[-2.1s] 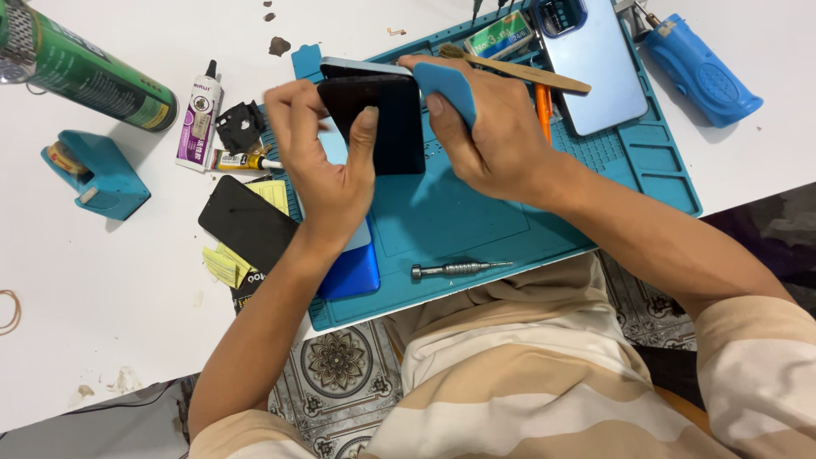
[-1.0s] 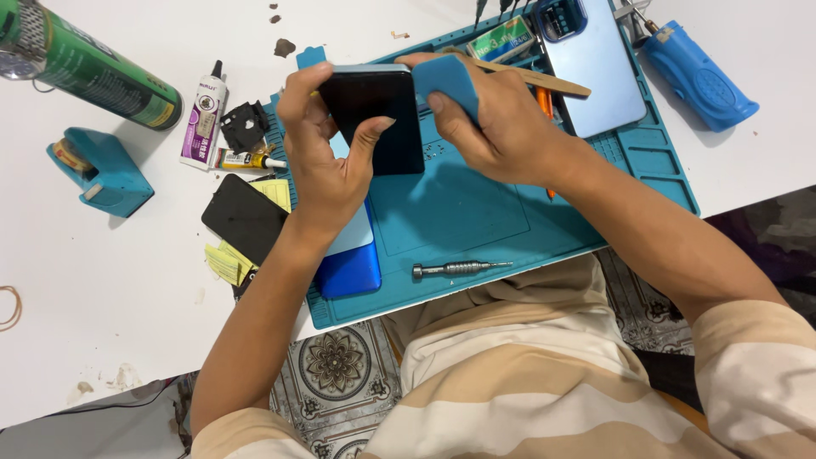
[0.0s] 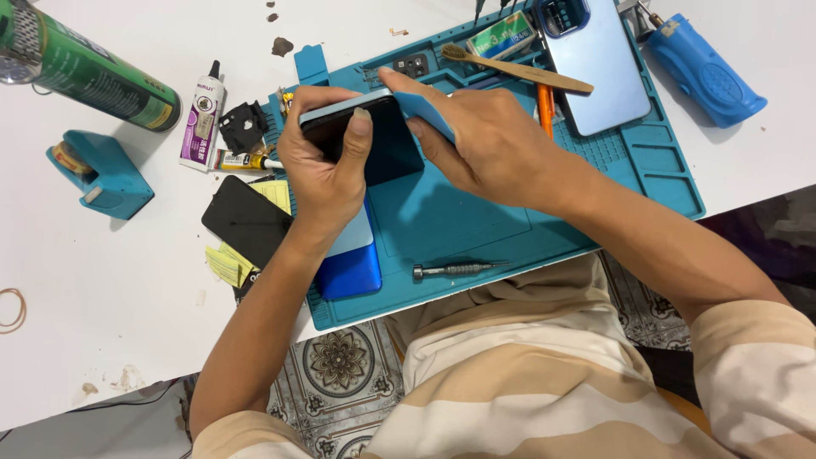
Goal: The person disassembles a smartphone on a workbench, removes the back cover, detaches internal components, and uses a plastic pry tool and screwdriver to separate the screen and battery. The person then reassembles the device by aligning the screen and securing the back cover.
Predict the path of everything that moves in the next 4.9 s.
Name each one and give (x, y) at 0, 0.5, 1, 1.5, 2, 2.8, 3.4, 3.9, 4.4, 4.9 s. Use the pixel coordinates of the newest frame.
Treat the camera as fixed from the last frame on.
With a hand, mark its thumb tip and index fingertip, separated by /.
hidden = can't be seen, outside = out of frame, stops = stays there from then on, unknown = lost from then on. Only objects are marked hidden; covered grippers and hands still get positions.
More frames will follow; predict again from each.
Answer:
smartphone body with black screen and battery: (380, 143) (362, 150) (346, 148) (340, 145) (333, 139) (327, 143) (345, 143) stops
phone midframe with pale blue rim: (351, 103) (347, 112) (347, 121) (354, 136) (350, 122) (353, 104) (346, 97) (345, 96) (348, 94) (344, 89)
blue plastic pry card: (426, 115) (413, 128) (409, 132) (416, 168) (415, 174) (415, 166) (399, 128) (397, 127) (391, 128) (390, 129)
left hand: (366, 117)/(354, 108) (334, 111)/(337, 118) (300, 105)/(308, 82) (312, 117)/(291, 95) (289, 106)/(271, 98) (361, 122)/(333, 102) (335, 95)/(312, 83) (335, 95)/(310, 86) (339, 94)/(313, 87) (333, 90)/(310, 80)
right hand: (414, 132)/(387, 72) (403, 146)/(380, 75) (410, 142)/(379, 105) (402, 188)/(377, 142) (407, 197)/(387, 148) (413, 174)/(391, 139) (399, 143)/(392, 122) (396, 141)/(387, 115) (395, 142)/(386, 112) (397, 145)/(387, 120)

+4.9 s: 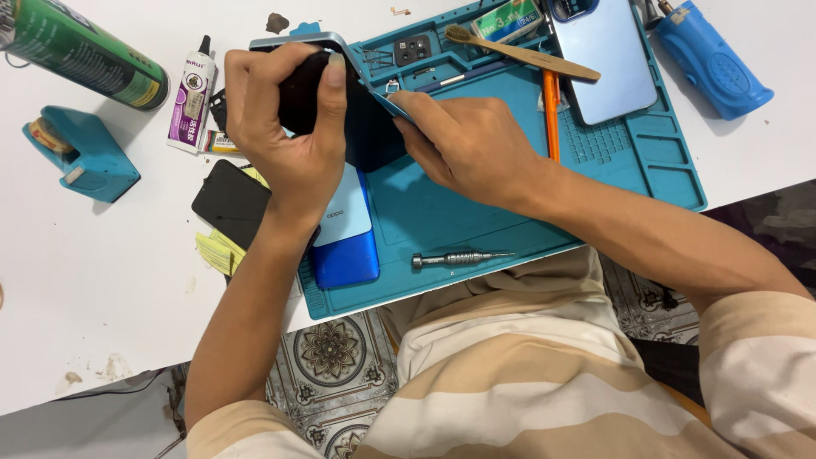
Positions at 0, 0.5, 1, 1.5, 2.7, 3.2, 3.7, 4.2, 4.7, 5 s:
smartphone body with black screen and battery: (349, 117) (357, 123) (349, 119) (348, 114) (325, 134) (309, 143) (323, 134) stops
phone midframe with pale blue rim: (351, 66) (357, 71) (353, 69) (351, 67) (370, 138) (352, 147) (363, 144) (369, 143) (350, 111) (347, 100)
blue plastic pry card: (396, 111) (402, 110) (401, 103) (399, 100) (427, 86) (401, 142) (409, 134) (411, 137) (426, 119) (431, 120)
left hand: (340, 66)/(316, 55) (353, 79)/(327, 68) (339, 66)/(315, 57) (333, 65)/(311, 61) (285, 93)/(276, 94) (247, 122)/(283, 79) (295, 126)/(310, 88) (290, 113)/(305, 81) (283, 103)/(298, 74) (276, 101)/(289, 68)
right hand: (403, 128)/(395, 101) (400, 124)/(395, 89) (398, 121)/(400, 96) (401, 126)/(403, 102) (415, 102)/(424, 103) (386, 141)/(394, 140) (377, 202)/(391, 145) (380, 205)/(392, 141) (390, 167)/(405, 127) (387, 164)/(415, 130)

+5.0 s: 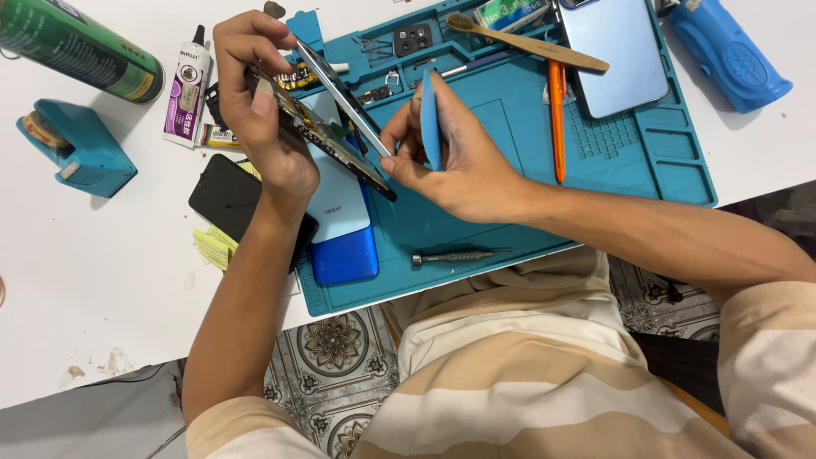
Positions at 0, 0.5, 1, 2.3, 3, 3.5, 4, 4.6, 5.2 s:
smartphone body with black screen and battery: (321, 135) (318, 131) (310, 132) (445, 189) (457, 164) stops
phone midframe with pale blue rim: (343, 99) (326, 98) (330, 97) (461, 180) (461, 169) (465, 184) (488, 235) (493, 207) (492, 230)
blue plastic pry card: (430, 120) (428, 135) (407, 179) (472, 124) (521, 77) outside (561, 2) (449, 341) (624, 295)
silver precision screwdriver: (460, 255) (460, 255) (460, 255) (460, 255) (460, 255) (460, 255) (460, 255) (478, 234) (508, 201)
left hand: (268, 103)/(282, 67) (246, 79)/(271, 57) (267, 70)/(265, 16) (395, 174)/(407, 99) (422, 232)/(407, 144) (426, 247)/(434, 191) (431, 314)/(435, 230) (436, 248)/(431, 206) (446, 300)/(428, 246)
right hand: (385, 165)/(413, 130) (384, 177)/(411, 140) (372, 198)/(401, 162) (467, 177)/(449, 115) (485, 127)/(505, 66) (518, 59)/outside (518, 61)/outside (468, 299)/(479, 295) (520, 210)/(551, 202)

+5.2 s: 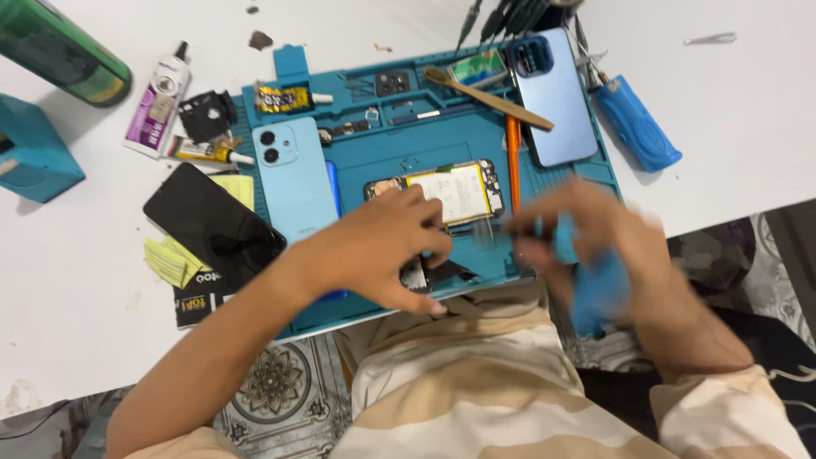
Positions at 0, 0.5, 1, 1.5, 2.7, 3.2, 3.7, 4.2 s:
blue plastic pry card: (597, 288) (433, 64) (413, 67) stops
dark blue metal-tipped spudger: (449, 111) (443, 113) (437, 115) (399, 113) (407, 143) (405, 153) (405, 151) (401, 146)
silver precision screwdriver: (491, 229) hidden hidden hidden (455, 85) stops
bamboo toothbrush: (490, 99) (481, 84) (473, 69) (464, 53) (495, 86) stops
left hand: (432, 315)/(417, 267) (456, 294)/(434, 240) (369, 138)/(352, 125) (397, 140)/(384, 108) (395, 239)/(384, 183) (392, 234)/(374, 178) (390, 244)/(364, 181) (390, 237)/(367, 178)
right hand: (508, 234)/(537, 226) (413, 103)/(425, 42) (429, 126)/(426, 84) (429, 119)/(418, 103) (409, 147)/(406, 136) (408, 159)/(404, 147) (406, 156)/(403, 147) (400, 150)/(399, 142)

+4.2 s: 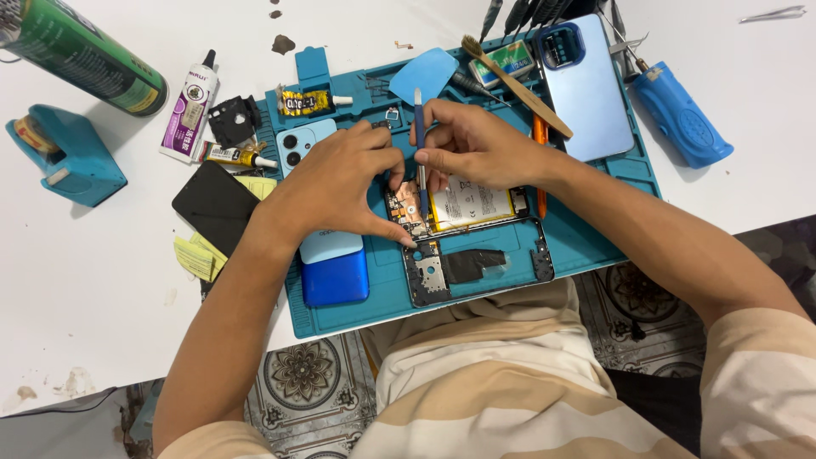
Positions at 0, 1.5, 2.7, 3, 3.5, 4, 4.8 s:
dark blue metal-tipped spudger: (421, 150) (432, 114) (429, 120) (429, 119) (427, 117) (423, 126) (414, 124)
left hand: (408, 247)/(384, 187) (409, 254)/(391, 183) (409, 254)/(393, 184) (410, 254)/(394, 184) (410, 253)/(396, 185) (420, 192)/(407, 174) (418, 179)/(409, 171)
right hand: (418, 158)/(417, 149) (425, 109)/(417, 99) (413, 107)/(419, 106) (413, 106)/(411, 101) (419, 103)/(399, 102) (424, 131)/(396, 102) (417, 145)/(409, 143)

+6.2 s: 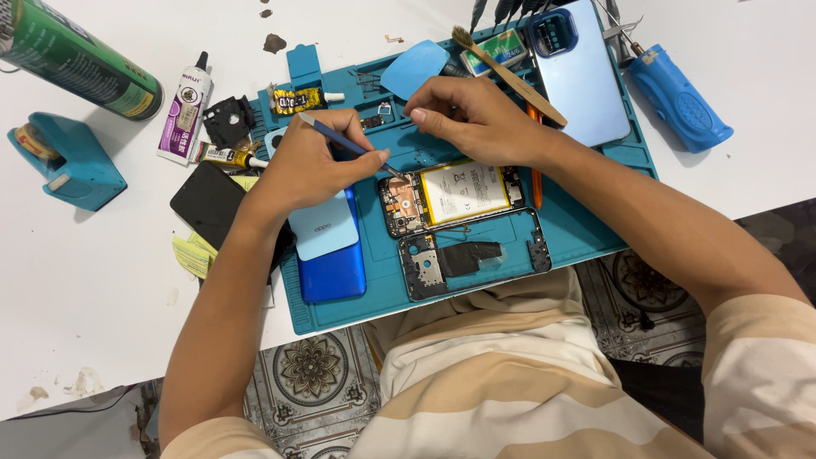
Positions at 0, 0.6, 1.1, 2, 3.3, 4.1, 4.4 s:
dark blue metal-tipped spudger: (348, 143) (348, 142) (353, 139) (372, 130) (349, 133) (395, 48) (413, 53)
left hand: (384, 159)/(354, 163) (385, 157)/(360, 161) (385, 157)/(364, 131) (363, 108)/(355, 126) (357, 97)/(331, 144) (407, 185)/(390, 166) (411, 188)/(399, 174)
right hand: (406, 119)/(403, 116) (406, 121)/(404, 122) (403, 132)/(401, 130) (395, 174)/(389, 168) (385, 174)/(402, 168) (404, 120)/(406, 123) (413, 125)/(411, 103)

